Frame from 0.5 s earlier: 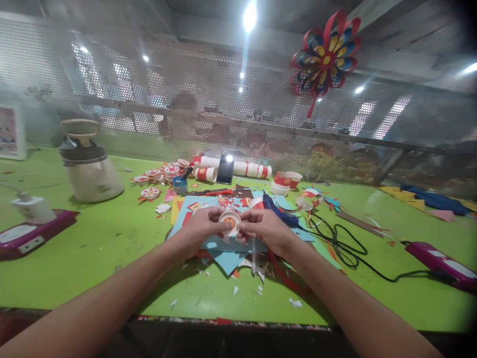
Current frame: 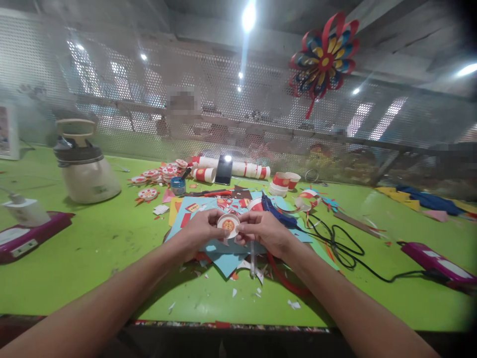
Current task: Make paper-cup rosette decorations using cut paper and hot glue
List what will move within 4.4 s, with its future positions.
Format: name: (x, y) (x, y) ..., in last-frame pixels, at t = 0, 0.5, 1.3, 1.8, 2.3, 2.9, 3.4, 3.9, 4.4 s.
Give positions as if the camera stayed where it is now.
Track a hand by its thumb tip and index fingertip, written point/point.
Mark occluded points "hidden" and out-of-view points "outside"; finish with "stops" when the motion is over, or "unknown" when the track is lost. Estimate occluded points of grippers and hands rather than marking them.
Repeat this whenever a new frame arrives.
white paper cup base with orange emblem: (228, 226) (231, 219) (230, 220) (232, 221) (225, 214) (222, 213) (224, 214) (223, 217) (223, 221)
left hand: (233, 235)/(231, 223) (227, 232)/(235, 206) (235, 234)/(232, 214) (238, 233)/(239, 211) (235, 225)/(229, 207) (229, 221)/(226, 204) (229, 223)/(227, 205) (231, 226)/(227, 206) (232, 233)/(221, 218)
right hand: (235, 229)/(236, 225) (239, 220)/(237, 218) (250, 203)/(250, 210) (242, 213)/(241, 219) (264, 199)/(262, 204) (279, 236)/(276, 241) (250, 250)/(248, 249) (258, 250)/(251, 252) (250, 212)/(244, 213)

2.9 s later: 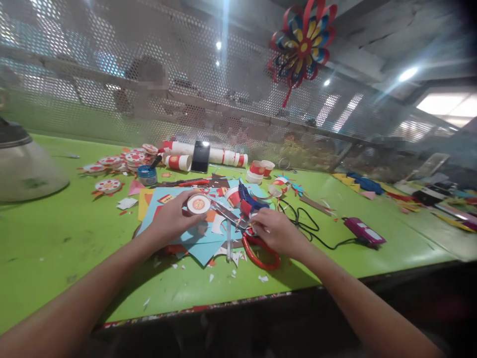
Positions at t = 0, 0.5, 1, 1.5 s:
left hand: (206, 213)/(203, 195) (206, 214)/(203, 196) (207, 218)/(204, 197) (209, 224)/(198, 210)
right hand: (254, 223)/(251, 227) (227, 237)/(225, 237) (234, 237)/(228, 239) (226, 203)/(221, 204)

